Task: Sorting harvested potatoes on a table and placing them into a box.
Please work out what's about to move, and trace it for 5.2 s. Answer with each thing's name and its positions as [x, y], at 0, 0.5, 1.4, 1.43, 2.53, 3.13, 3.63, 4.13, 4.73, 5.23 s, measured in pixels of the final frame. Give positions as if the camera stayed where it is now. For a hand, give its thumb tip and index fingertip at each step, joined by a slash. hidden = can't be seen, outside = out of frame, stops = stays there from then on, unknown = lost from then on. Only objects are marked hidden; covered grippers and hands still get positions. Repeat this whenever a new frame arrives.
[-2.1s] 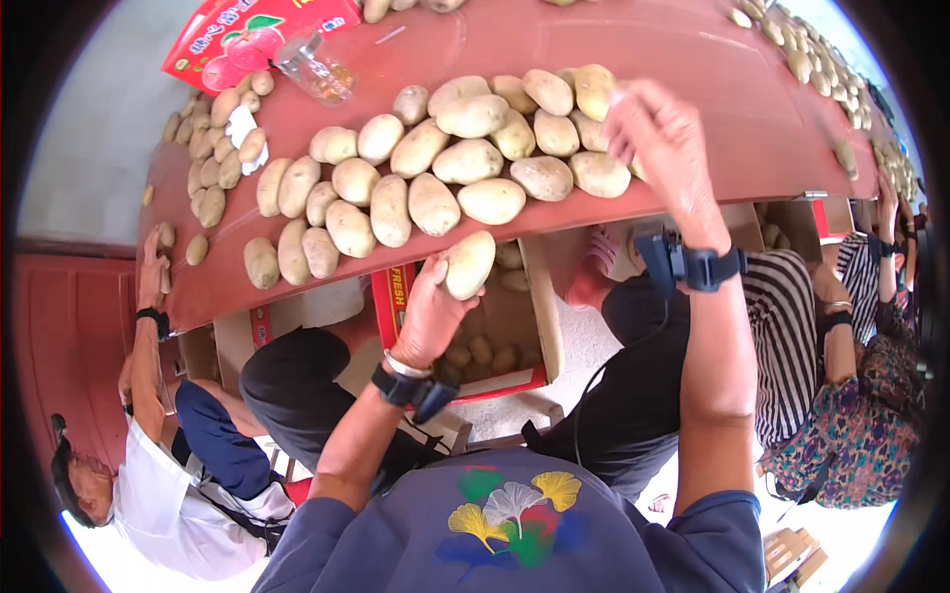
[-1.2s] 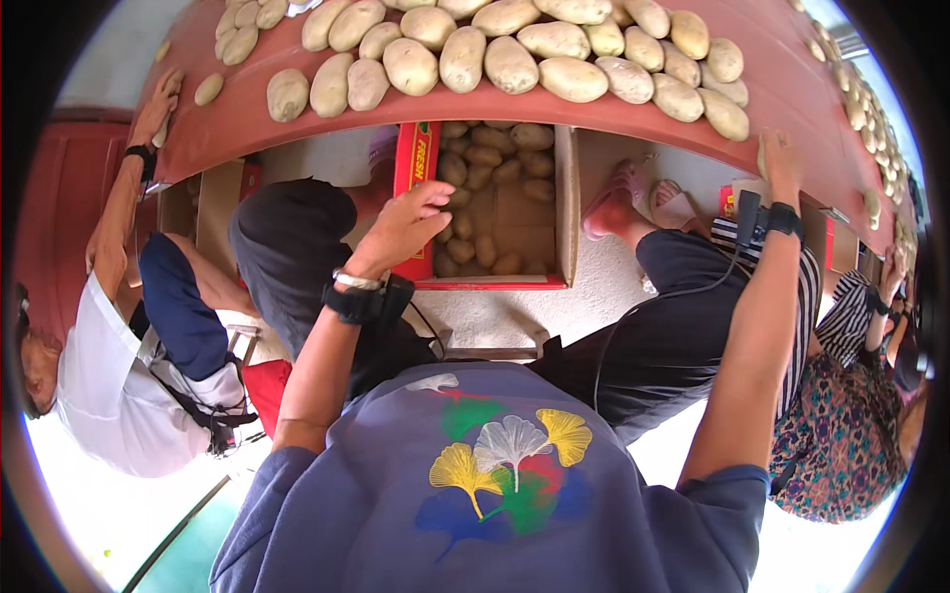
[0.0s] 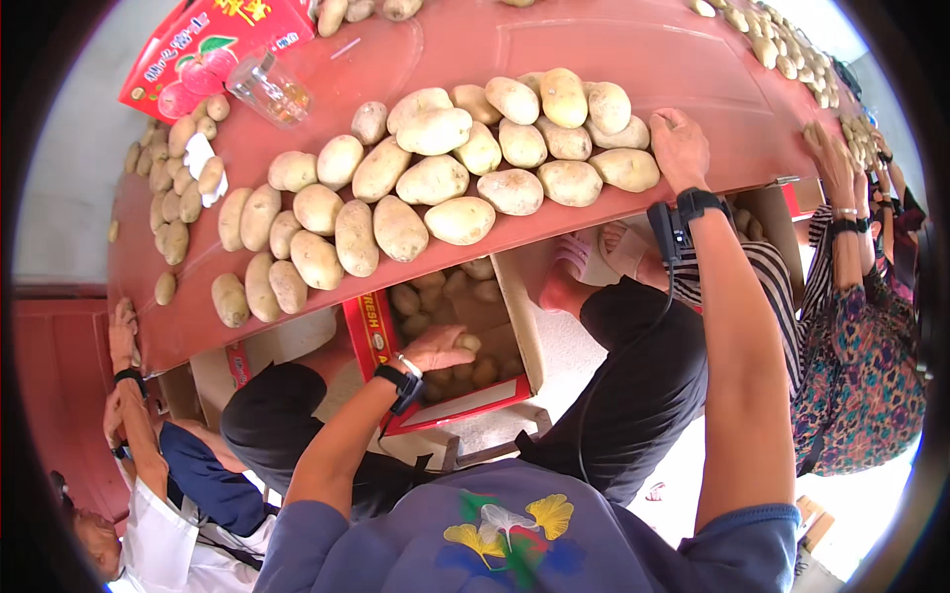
yellowish oval potato: [466, 344] [597, 139] [598, 146] stops
smooth beige potato: hidden hidden hidden hidden [492, 334] [527, 156] [521, 137] [514, 118] stops
golden-brown potato: hidden hidden hidden hidden hidden hidden hidden hidden [494, 348] [543, 151]
left hand: [471, 358]/[465, 339] [595, 177]/[604, 121] [452, 339]/[463, 322] [452, 339]/[464, 322] [496, 345]/[503, 319] [540, 157]/[549, 112] [482, 344]/[492, 335] [498, 368]/[513, 352] [499, 347]/[504, 330] [530, 189]/[548, 147]
right hand: [656, 117]/[657, 113] [654, 135]/[650, 131] [661, 128]/[663, 122] [661, 128]/[663, 121] [662, 138]/[663, 134] [654, 128]/[660, 121] [666, 130]/[673, 122] [671, 137]/[674, 135] [665, 139]/[668, 136] [659, 138]/[659, 135]

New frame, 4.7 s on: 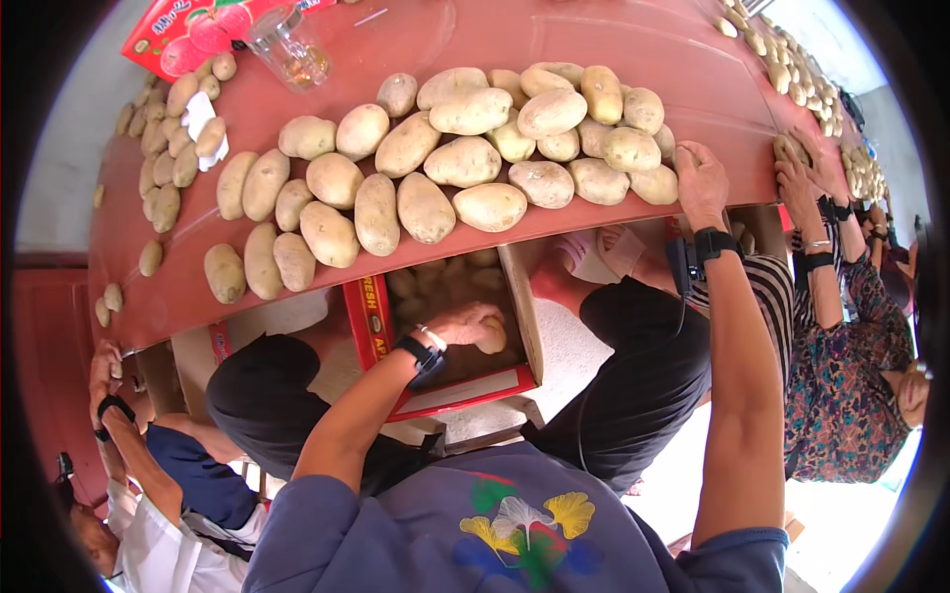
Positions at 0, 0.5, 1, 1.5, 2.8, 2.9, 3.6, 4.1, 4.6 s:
golden-brown potato: [491, 335] [580, 146] [578, 151] [567, 152] stops
pale rounded potato: hidden hidden hidden hidden [511, 140] [515, 141] [494, 163] stops
left hand: [499, 335]/[504, 318] [571, 182]/[598, 144] [562, 207]/[572, 162] [494, 337]/[513, 324] [513, 191]/[531, 143] [519, 178]/[533, 133] [443, 355]/[449, 347] [442, 353]/[440, 352] [521, 358]/[530, 317]

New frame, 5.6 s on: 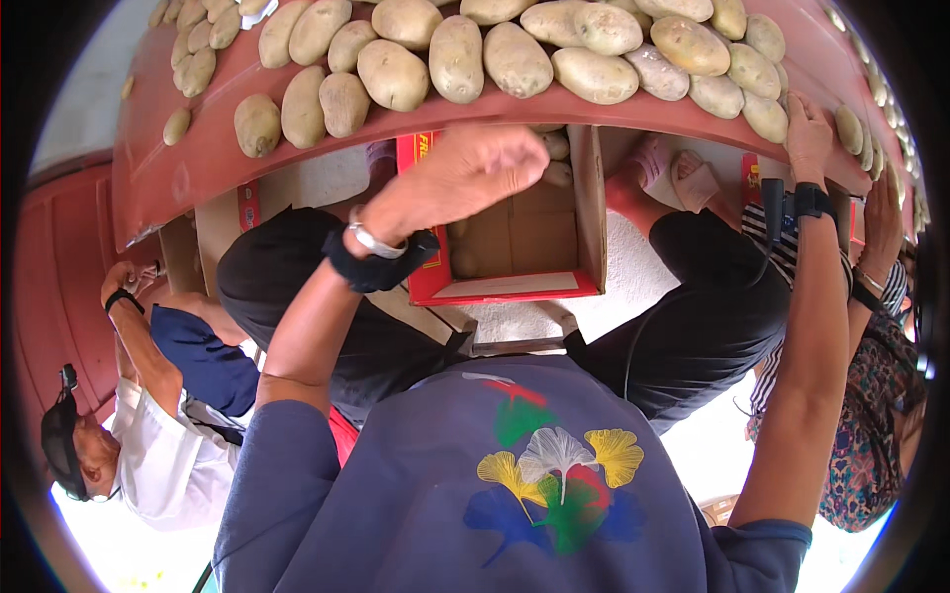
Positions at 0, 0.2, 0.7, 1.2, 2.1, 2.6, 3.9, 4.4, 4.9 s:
large pale potato: hidden hidden hidden hidden hidden hidden hidden [503, 93] outside
left hand: [527, 174]/[534, 171] [498, 242]/[496, 235] [489, 267]/[484, 260] [488, 267]/[482, 259] [523, 6]/outside [508, 201]/[499, 197] [499, 224]/[508, 210] [505, 145]/[522, 55] [439, 9]/outside

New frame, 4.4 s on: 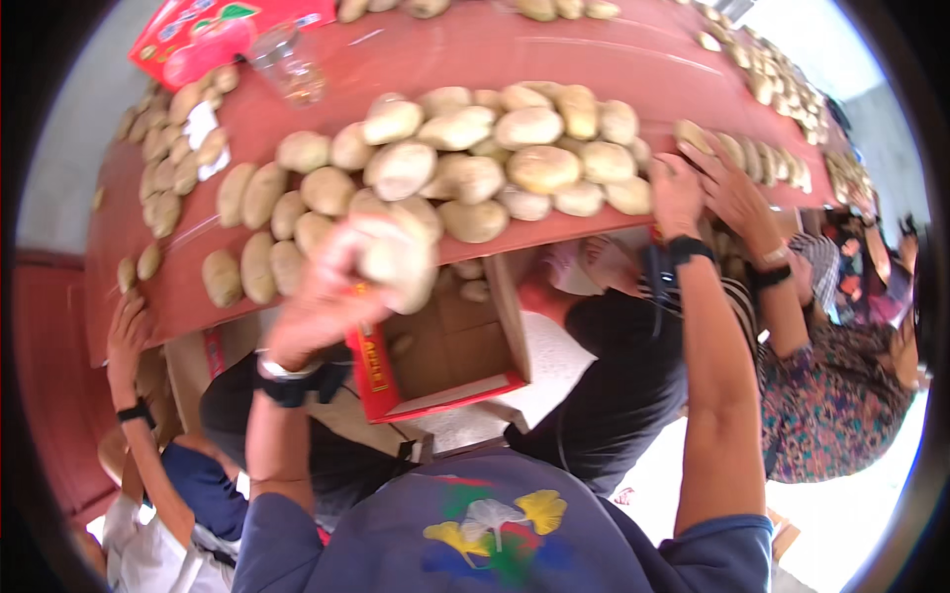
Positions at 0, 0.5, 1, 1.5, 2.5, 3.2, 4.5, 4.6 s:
pale oval potato: hidden hidden hidden hidden hidden [662, 193] [615, 106] [614, 107]
large pale potato: [398, 261] [336, 162] stops
yellowish oblong potato: [401, 345] [401, 345] hidden hidden [281, 175] [285, 167] stops
left hand: [404, 301]/[405, 232] [349, 186]/[330, 130] [424, 350]/[421, 327] [418, 355]/[415, 353] [304, 199]/[290, 197] [304, 194]/[267, 160] stops
right hand: [658, 161]/[661, 157] [662, 157]/[666, 149] [659, 155]/[663, 149] [662, 162]/[666, 156] [657, 156]/[658, 152] [653, 159]/[659, 151] [599, 109]/[613, 92] [600, 108]/[614, 90]

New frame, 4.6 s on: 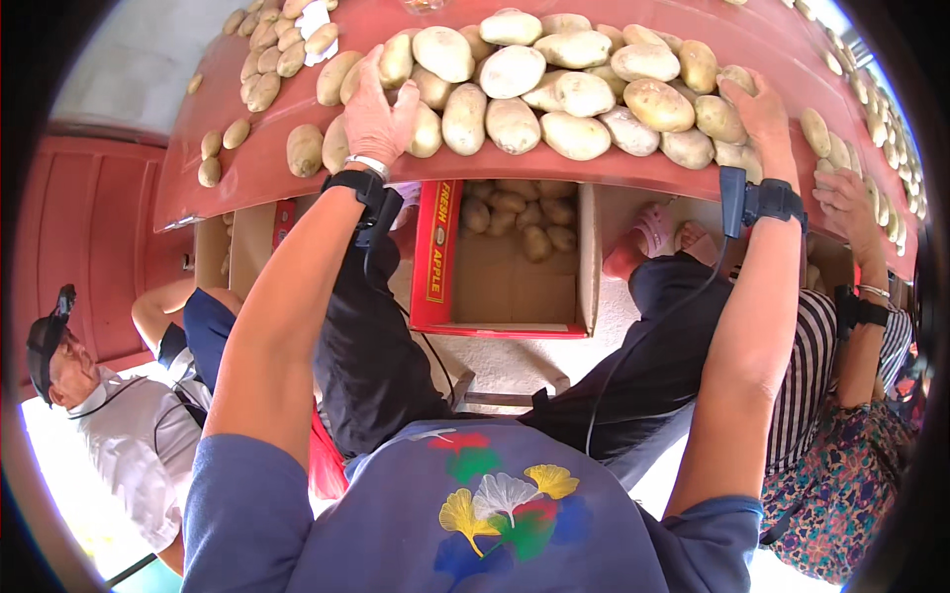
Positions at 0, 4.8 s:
left hand: [413, 84]/[380, 47] [329, 117]/[320, 123]

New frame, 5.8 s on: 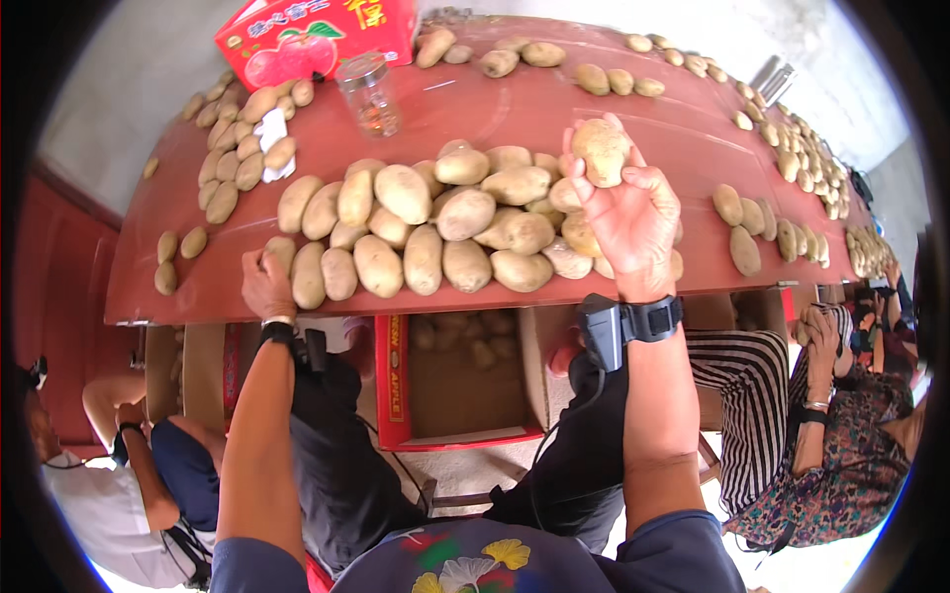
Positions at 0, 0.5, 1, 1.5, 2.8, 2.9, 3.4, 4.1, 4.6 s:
pale oval potato: [600, 151] [472, 268] [496, 377] [476, 395] stops
yellowish oval potato: hidden [642, 232] [642, 232] [638, 227] [439, 378] [439, 370] [480, 365] stops
golden-brown potato: [583, 233] [583, 233] [583, 233] [583, 233] [583, 233] [583, 233] [583, 233] [585, 210] [590, 213]
right hand: [632, 170]/[609, 116] [470, 263]/[464, 265] [463, 342]/[456, 327] [640, 198]/[644, 185] [449, 396]/[434, 373] [451, 385]/[435, 364] [438, 344]/[428, 329] [572, 229]/[585, 196] [576, 245]/[585, 203]

